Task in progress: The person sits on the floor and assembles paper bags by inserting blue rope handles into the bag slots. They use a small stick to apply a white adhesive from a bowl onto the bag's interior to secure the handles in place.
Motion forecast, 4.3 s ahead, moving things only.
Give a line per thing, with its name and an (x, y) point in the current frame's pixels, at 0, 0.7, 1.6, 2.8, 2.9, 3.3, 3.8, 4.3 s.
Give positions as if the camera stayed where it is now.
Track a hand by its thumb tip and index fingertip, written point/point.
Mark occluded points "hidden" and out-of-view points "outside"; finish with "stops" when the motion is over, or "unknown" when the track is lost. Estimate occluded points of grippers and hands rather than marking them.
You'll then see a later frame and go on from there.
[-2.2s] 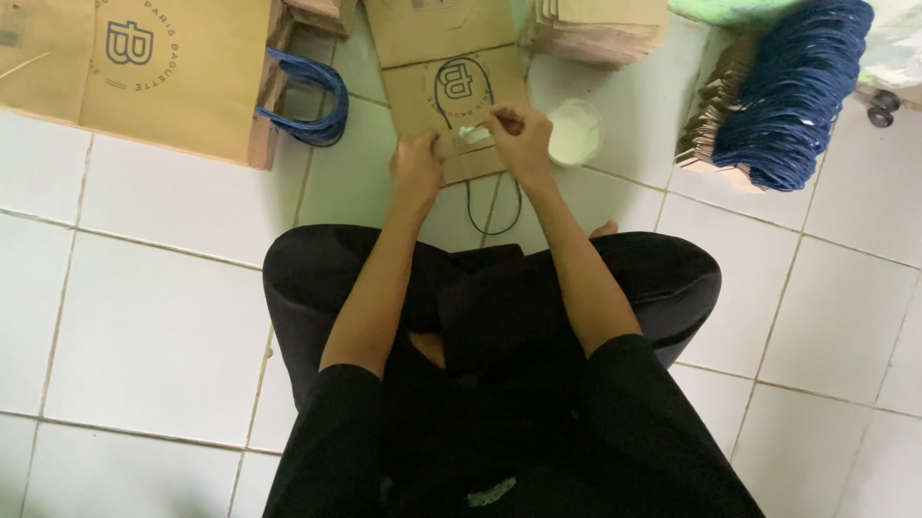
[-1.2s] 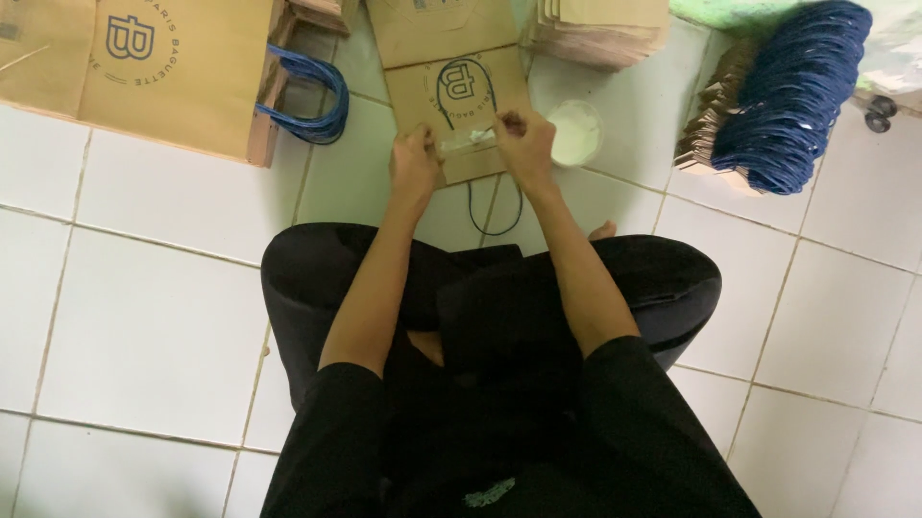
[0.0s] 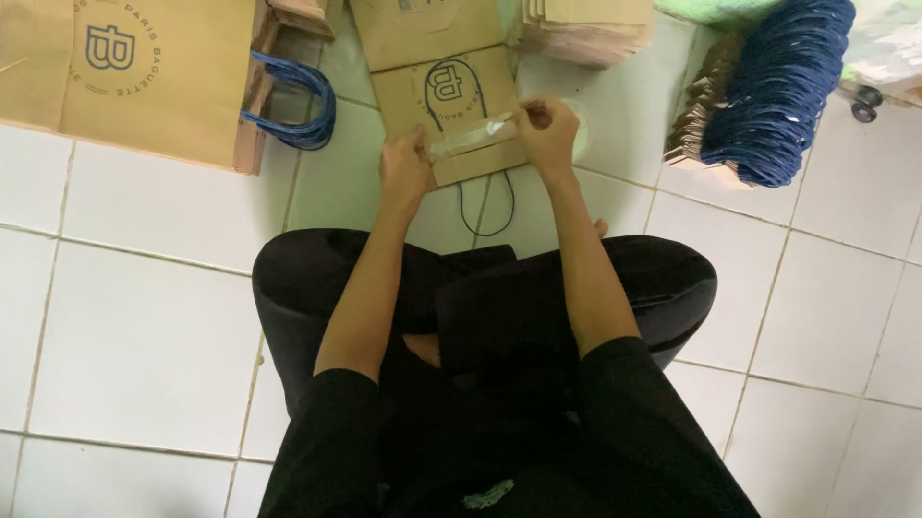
small glue stick: (510, 119) (521, 116) (466, 154) (575, 122) (573, 122) (580, 117) (525, 130) (529, 130)
left hand: (423, 149)/(422, 130) (427, 155)/(422, 133) (430, 147)/(430, 140) (430, 151)/(430, 135) (431, 151)/(431, 131) (428, 154)/(426, 158) (424, 157)/(427, 157) (437, 158)/(433, 130)
right hand: (519, 110)/(521, 105) (532, 106)/(536, 102) (466, 147)/(468, 141) (582, 111)/(588, 107) (579, 113)/(584, 110) (588, 103)/(591, 104) (535, 114)/(535, 115) (536, 120)/(538, 114)

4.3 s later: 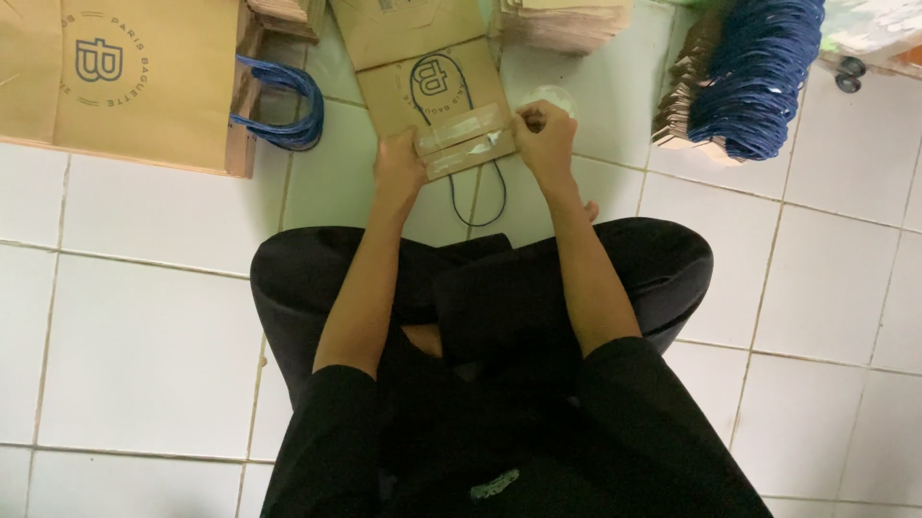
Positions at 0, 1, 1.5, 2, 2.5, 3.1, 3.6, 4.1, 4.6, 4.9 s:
small glue stick: (509, 128) (500, 133) (514, 130) (506, 126) (507, 129) (502, 129) (499, 121) (575, 107) (576, 119) (578, 109)
left hand: (421, 162)/(416, 134) (417, 161)/(412, 134) (417, 160)/(413, 150) (415, 160)/(414, 147) (418, 157)/(414, 135) (419, 157)/(414, 136) (416, 160)/(412, 141) (406, 157)/(407, 156) (410, 149)/(412, 124) (408, 163)/(407, 117)
right hand: (514, 118)/(516, 112) (502, 120)/(504, 116) (519, 116)/(517, 114) (512, 114)/(512, 109) (508, 117)/(510, 113) (505, 120)/(506, 116) (512, 109)/(513, 105) (580, 88)/(581, 92) (566, 123)/(573, 121) (498, 181)/(508, 177)

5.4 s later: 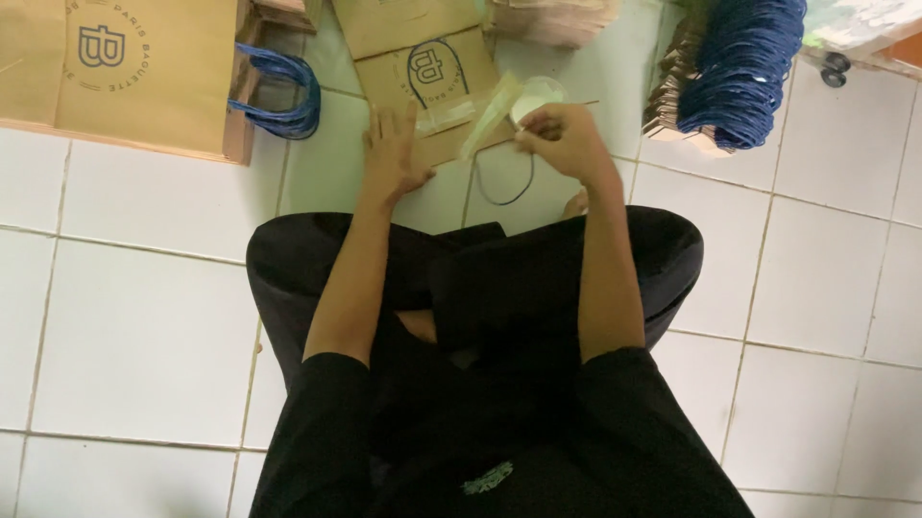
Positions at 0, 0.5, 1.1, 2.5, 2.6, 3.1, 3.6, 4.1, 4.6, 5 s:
blue rope handle with paper strip: (498, 147) (504, 184) (467, 191) (460, 163) (460, 162) (457, 172) stops
left hand: (432, 176)/(412, 102) (435, 161)/(420, 158) (424, 141)/(411, 144) (428, 144)/(419, 151) (426, 143)/(418, 149) (428, 148)/(418, 149) stops
right hand: (516, 142)/(517, 126) (501, 195)/(504, 191) (467, 215)/(470, 222) (431, 179)/(434, 179) (427, 185)/(443, 194) (484, 170)/(495, 163) (485, 171)/(488, 176) stops

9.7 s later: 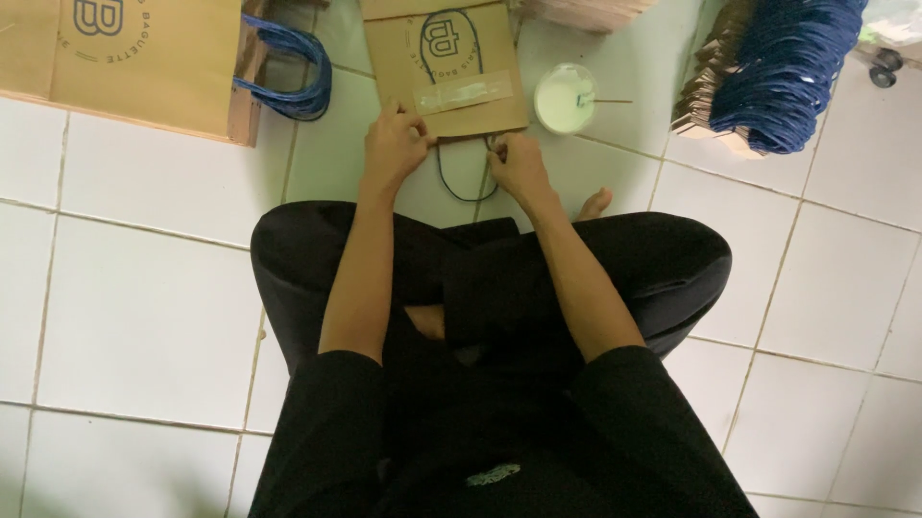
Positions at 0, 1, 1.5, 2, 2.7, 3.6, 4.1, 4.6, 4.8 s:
right hand: (492, 155)/(496, 153) (492, 154)/(495, 154) (491, 154)/(495, 152) (443, 198)/(454, 184) (449, 189)/(454, 188) (449, 187)/(454, 189) (448, 189)/(455, 188) (452, 167)/(457, 161) (458, 156)/(455, 134)

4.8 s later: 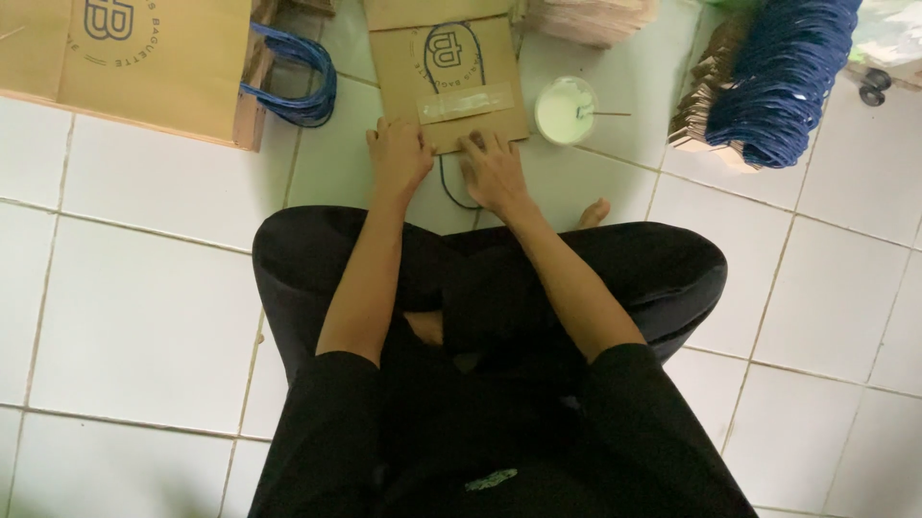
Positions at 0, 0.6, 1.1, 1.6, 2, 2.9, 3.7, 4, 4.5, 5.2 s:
left hand: (424, 145)/(419, 147) (432, 156)/(434, 132) (424, 166)/(423, 155) (415, 128)/(415, 129) (424, 140)/(413, 128) (408, 140)/(393, 110) (404, 141)/(396, 94) (381, 126)/(386, 67) (383, 117)/(392, 82) (404, 121)/(384, 75)
right hand: (463, 162)/(460, 141) (459, 174)/(436, 131) (465, 169)/(438, 129) (457, 168)/(432, 131) (454, 180)/(426, 145) (453, 169)/(425, 136) (424, 158)/(406, 139) (401, 129)/(398, 109) (380, 117)/(377, 92) (419, 197)/(413, 186)

